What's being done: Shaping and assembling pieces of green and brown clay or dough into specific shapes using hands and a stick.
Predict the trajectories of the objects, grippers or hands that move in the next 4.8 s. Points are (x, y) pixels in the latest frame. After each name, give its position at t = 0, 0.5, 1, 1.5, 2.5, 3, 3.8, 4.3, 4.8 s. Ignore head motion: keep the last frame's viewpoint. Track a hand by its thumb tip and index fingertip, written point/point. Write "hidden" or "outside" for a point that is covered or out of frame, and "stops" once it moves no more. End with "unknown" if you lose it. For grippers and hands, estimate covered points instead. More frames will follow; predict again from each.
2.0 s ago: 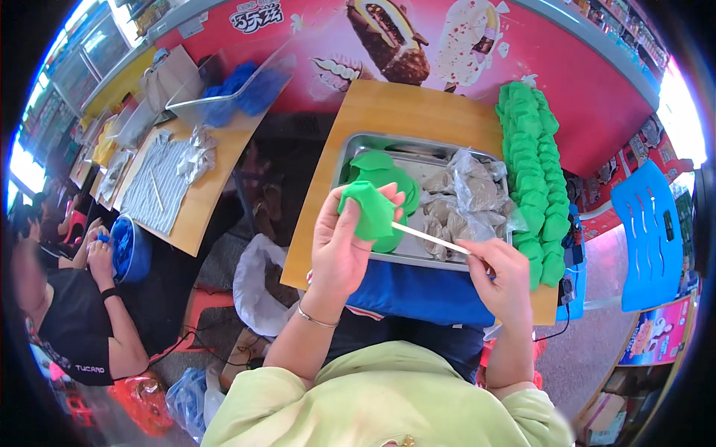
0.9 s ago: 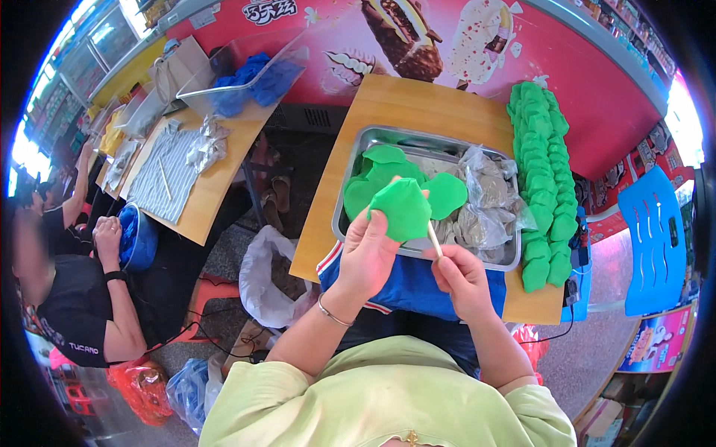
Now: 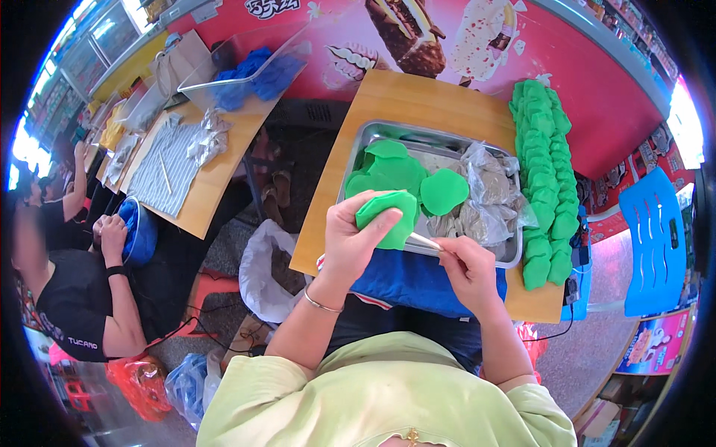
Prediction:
green fabric pouch: (390, 218) (395, 223) (389, 217) (393, 218) (402, 217) (411, 218) (402, 228) (402, 217) (403, 219)
wooden stick: (426, 241) (427, 241) (423, 242) (422, 249) (416, 243) (438, 247) (429, 251) (434, 245) (440, 246)
left hand: (396, 210)/(400, 197) (399, 212)/(406, 190) (375, 200)/(394, 188) (368, 204)/(396, 189) (383, 207)/(392, 183) (391, 214)/(393, 209) (380, 213)/(400, 201) (382, 215)/(394, 199) (378, 212)/(384, 206)
right hand: (445, 249)/(438, 239) (441, 248)/(431, 240) (436, 252)/(427, 242) (431, 261)/(415, 256) (432, 255)/(418, 253) (442, 252)/(428, 250) (437, 258)/(424, 251) (444, 250)/(432, 246) (445, 256)/(431, 254)

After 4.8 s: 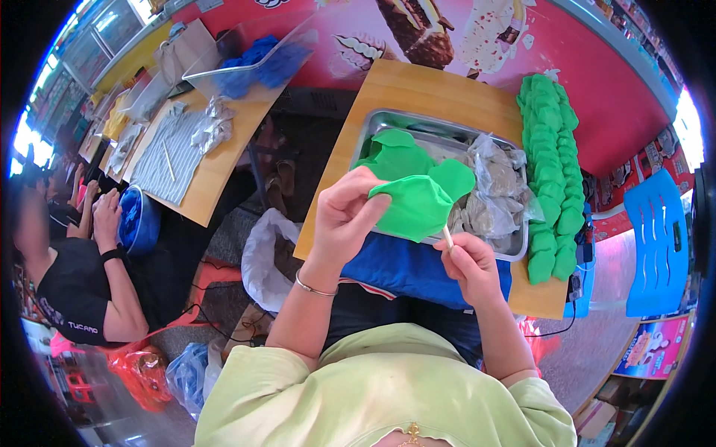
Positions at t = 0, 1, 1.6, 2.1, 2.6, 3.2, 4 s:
green fabric pouch: (412, 207) (401, 233) (410, 227) (404, 221) (401, 221) (389, 198) (355, 205)
wooden stick: (447, 236) (439, 248) (442, 247) (445, 241) (445, 237) (436, 218) (480, 240)
left hand: (386, 199)/(393, 193) (403, 224)/(403, 211) (400, 220)/(407, 211) (389, 210)/(401, 202) (384, 199)/(401, 181) (336, 175)/(363, 164) (353, 165)/(367, 155)
right hand: (452, 246)/(438, 245) (447, 253)/(434, 248) (448, 249)/(439, 244) (452, 251)/(438, 246) (456, 247)/(446, 239) (456, 243)/(442, 239) (489, 226)/(496, 213)

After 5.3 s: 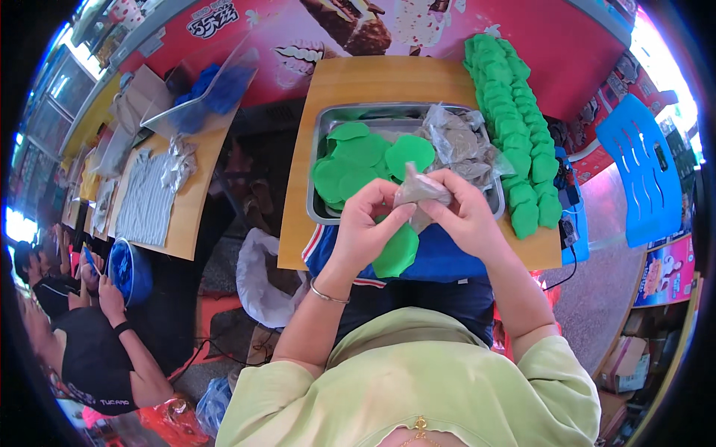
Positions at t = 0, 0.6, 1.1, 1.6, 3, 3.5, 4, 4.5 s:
green fabric pouch: (396, 251) (383, 251) (396, 247) (390, 236) (448, 258) (442, 243) (431, 218) (433, 228)
small plastic bag of brown filling: (422, 192) (481, 192) (569, 158) (495, 129) (464, 168) (453, 138) (450, 148) (452, 151)
left hand: (411, 205)/(407, 198) (409, 208)/(401, 178) (425, 210)/(424, 181) (414, 187)/(416, 182) (450, 186)/(468, 197) (467, 204)/(455, 146) (441, 162)/(441, 154) (449, 175)/(455, 152)
right hand: (426, 206)/(423, 185) (466, 159)/(465, 152) (559, 113)/(555, 143) (520, 121)/(528, 126) (453, 129)/(463, 130) (443, 109)/(449, 114) (434, 117)/(440, 113) (440, 123)/(444, 117)

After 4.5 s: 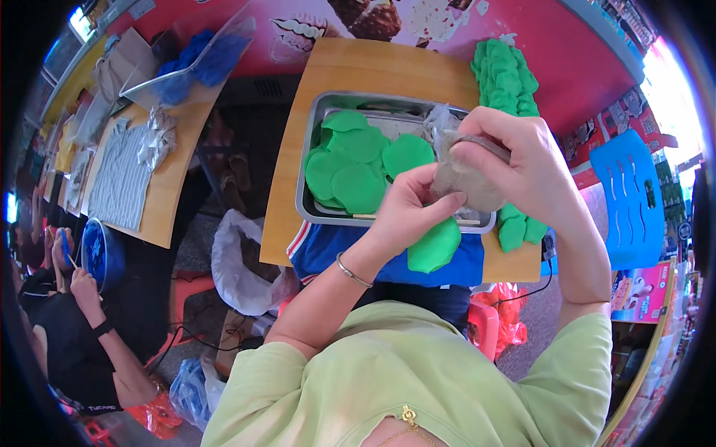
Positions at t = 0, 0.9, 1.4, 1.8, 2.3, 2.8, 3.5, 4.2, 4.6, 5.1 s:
green fabric pouch: (434, 246) (428, 233) (421, 245) (420, 247) (408, 247) (405, 251) (391, 200) (407, 200) (419, 192) (422, 193)
small plastic bag of brown filling: (471, 177) (470, 174) (483, 167) (471, 185) (453, 196) (445, 209) (427, 235) (424, 237) (426, 234) (429, 230)
left hand: (457, 194)/(466, 172) (452, 175)/(460, 161) (458, 192)/(457, 171) (448, 201)/(453, 176) (444, 200)/(439, 195) (445, 213)/(440, 192) (390, 143)/(393, 152) (407, 152)/(395, 150) (424, 222)/(414, 205) (412, 214)/(413, 208)
right hand: (469, 151)/(472, 143) (471, 160)/(474, 150) (489, 136)/(492, 135) (492, 154)/(491, 146) (473, 183)/(472, 164) (439, 234)/(426, 194) (432, 227)/(422, 228) (421, 220)/(419, 208) (429, 211)/(431, 207) (432, 206)/(431, 201)

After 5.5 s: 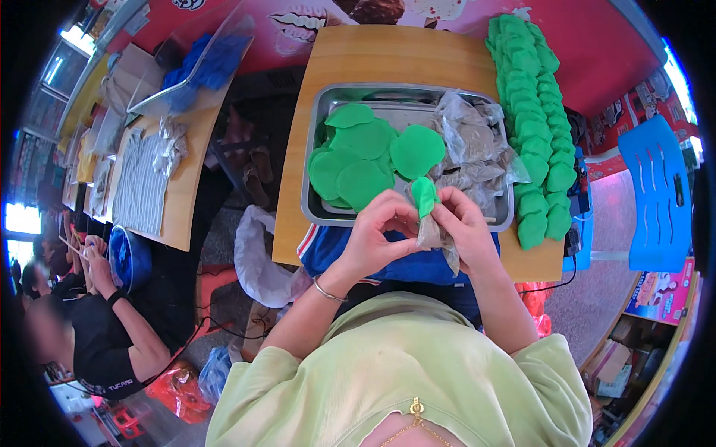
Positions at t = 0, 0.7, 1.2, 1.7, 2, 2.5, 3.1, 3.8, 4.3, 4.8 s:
green fabric pouch: (423, 196) (431, 192) (422, 198) (417, 197) (418, 199) (413, 201) (418, 202) (401, 229) (406, 234) (409, 230)
small plastic bag of brown filling: (435, 235) (432, 229) (436, 219) (437, 220) (439, 219) (440, 218) (445, 221) (437, 234) (442, 231) (443, 234)
left hand: (422, 234)/(419, 221) (428, 230)/(416, 211) (418, 217)/(411, 201) (415, 219)/(414, 212) (416, 219)/(411, 212) (420, 219)/(415, 215) (421, 227)/(414, 219) (410, 215)/(411, 204) (417, 221)/(416, 213) (424, 227)/(423, 213)
right hand: (435, 203)/(436, 202) (437, 203)/(440, 198) (432, 220)/(429, 200) (432, 216)/(439, 199) (432, 218)/(443, 205) (433, 215)/(442, 200) (433, 215)/(442, 201) (433, 236)/(440, 222) stops

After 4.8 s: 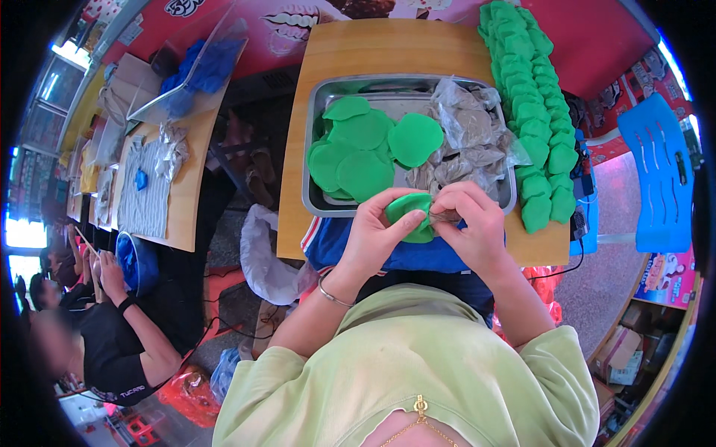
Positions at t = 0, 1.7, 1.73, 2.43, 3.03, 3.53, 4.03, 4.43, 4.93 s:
green fabric pouch: (411, 216) (434, 189) (436, 189) (421, 191) (429, 198) (423, 196) (423, 197) (424, 203) (417, 194)
small plastic bag of brown filling: (444, 218) (464, 198) (466, 198) (444, 198) (447, 193) (442, 201) (434, 206) (437, 201) (434, 193)
left hand: (425, 212)/(424, 198) (436, 214)/(405, 176) (437, 219)/(405, 185) (415, 198)/(403, 197) (416, 205)/(424, 196) (417, 202)/(418, 196) (418, 205)/(417, 199) (416, 204)/(416, 200) (414, 198)/(418, 190)
right hand: (436, 222)/(443, 207) (444, 199)/(456, 182) (446, 197)/(459, 181) (440, 220)/(437, 170) (444, 195)/(451, 182) (440, 202)/(441, 189) (437, 202)/(440, 194) (438, 204)/(437, 195) (434, 198)/(436, 183)

